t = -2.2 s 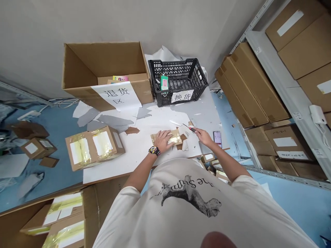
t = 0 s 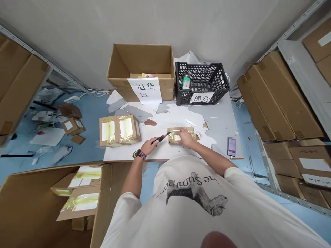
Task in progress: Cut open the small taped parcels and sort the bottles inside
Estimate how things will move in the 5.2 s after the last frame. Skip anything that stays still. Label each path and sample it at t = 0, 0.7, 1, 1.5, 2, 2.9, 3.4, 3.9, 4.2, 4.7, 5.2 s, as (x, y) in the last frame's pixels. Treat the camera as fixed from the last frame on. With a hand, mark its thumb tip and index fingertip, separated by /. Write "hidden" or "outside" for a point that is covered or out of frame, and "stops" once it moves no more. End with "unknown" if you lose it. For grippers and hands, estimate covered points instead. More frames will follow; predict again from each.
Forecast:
red and black utility knife: (161, 138) (163, 138) (170, 135) (166, 136) (169, 136) (167, 138) (166, 138) (167, 139) (162, 141) (161, 150) (164, 154)
left hand: (159, 140)/(160, 139) (162, 139)/(162, 137) (169, 136)/(167, 135) (166, 139)/(163, 138) (166, 137)/(164, 136) unknown

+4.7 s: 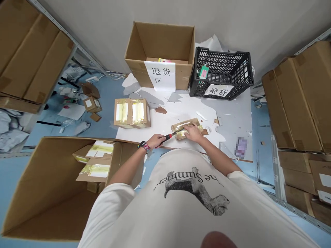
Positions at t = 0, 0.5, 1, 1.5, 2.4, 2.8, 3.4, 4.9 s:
red and black utility knife: (168, 137) (170, 142) (164, 142) (163, 142) (167, 138) (164, 131) (163, 126) (158, 128)
left hand: (167, 137)/(166, 142) (170, 141)/(170, 146) (162, 144)/(163, 148) (161, 145)/(163, 142) (167, 141)/(166, 135) (164, 133)/(165, 128) (161, 130)/(160, 125) (183, 134)/(183, 128)
right hand: (185, 133)/(182, 130) (186, 133)/(183, 132) (185, 134)/(185, 135) (185, 133)/(180, 127) (182, 128)/(177, 124) (185, 127)/(178, 123) (183, 127)/(179, 125) (191, 131)/(189, 132)

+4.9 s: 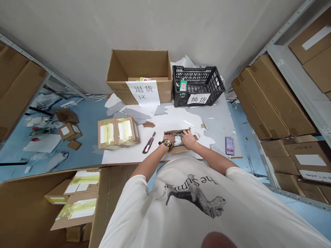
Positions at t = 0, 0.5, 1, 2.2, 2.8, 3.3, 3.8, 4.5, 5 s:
small taped cardboard parcel: (177, 140) (179, 142) (179, 141) (175, 136) (176, 124) (177, 120) stops
green and white product box: (177, 140) (177, 140) (184, 138) (187, 130) (196, 120) (191, 131) (181, 139) (186, 142) (192, 142)
right hand: (182, 140)/(181, 141) (191, 140)/(188, 138) (191, 140)/(188, 133) (186, 135)/(190, 125) (198, 124)/(205, 116) (195, 132)/(199, 121) (187, 137)/(185, 128) (190, 146)/(182, 138) (195, 146)/(188, 140)

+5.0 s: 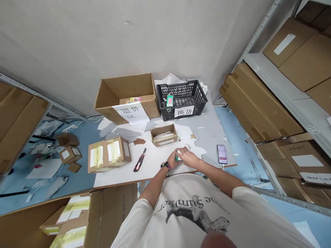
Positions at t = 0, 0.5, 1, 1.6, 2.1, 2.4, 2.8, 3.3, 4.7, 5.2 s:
green and white product box: (179, 156) (178, 155) (176, 156) (177, 157) (179, 157) (180, 156) (185, 161) stops
light blue bottle with silver cap: hidden (178, 156) (176, 155) (176, 156) (181, 149) (184, 138) stops
left hand: (181, 162)/(179, 150) (178, 163)/(176, 153) (178, 161)/(173, 149) (178, 162)/(176, 149) (181, 160)/(176, 147) (174, 159)/(172, 149) (173, 144)/(183, 145) (180, 145)/(175, 137) (180, 148)/(177, 140) (185, 154)/(176, 142)
right hand: (184, 160)/(176, 154) (183, 149)/(179, 143) (179, 155)/(177, 151) (177, 159)/(176, 152) (182, 147)/(184, 144) (195, 135)/(195, 132) (189, 128)/(187, 123) (185, 131)/(183, 127) (186, 135)/(183, 129) (186, 135)/(181, 130)

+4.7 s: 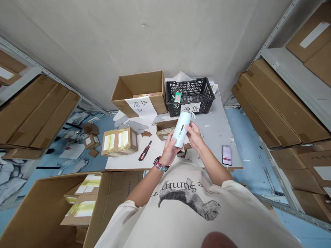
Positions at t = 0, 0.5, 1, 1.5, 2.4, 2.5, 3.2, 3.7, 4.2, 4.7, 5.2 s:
small taped cardboard parcel: (165, 129) (165, 129) (165, 129) (165, 129) (165, 129) (165, 129) (165, 129) (165, 129) (165, 129) (167, 127) (172, 138)
green and white product box: (182, 152) (182, 152) (182, 152) (182, 152) (182, 151) (182, 152) (179, 148) (186, 134) (184, 99) (186, 95) (186, 95)
light blue bottle with silver cap: (182, 129) (181, 130) (174, 141) (162, 136) (177, 146) (179, 146) (179, 148) (186, 133) (184, 96) hidden hidden
left hand: (177, 138)/(176, 132) (181, 144)/(175, 133) (173, 143)/(166, 124) (159, 137)/(153, 129) (182, 148)/(177, 139) (184, 149)/(179, 141) (177, 155)/(175, 141) (186, 139)/(186, 128) (185, 101)/(184, 93) (158, 130)/(154, 127) (164, 137)/(163, 139)
right hand: (184, 126)/(183, 122) (184, 127)/(182, 122) (175, 147)/(173, 132) (179, 140)/(177, 136) (186, 147)/(183, 143) (186, 147)/(183, 143) (186, 148)/(183, 142) (188, 138)/(185, 129) (186, 99)/(184, 91) (177, 129)/(178, 126) (179, 144)/(184, 135)

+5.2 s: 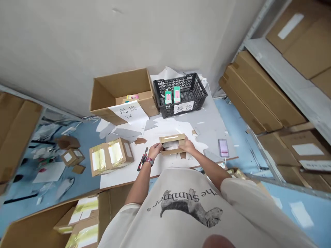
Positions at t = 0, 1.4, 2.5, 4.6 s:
small taped cardboard parcel: (118, 153) (118, 153) (119, 156) (165, 149)
left hand: (163, 143)/(162, 144) (247, 162)/(242, 157) (124, 164)/(128, 165) (162, 156)/(159, 153)
right hand: (179, 147)/(182, 136) (322, 198)/(316, 189) unknown

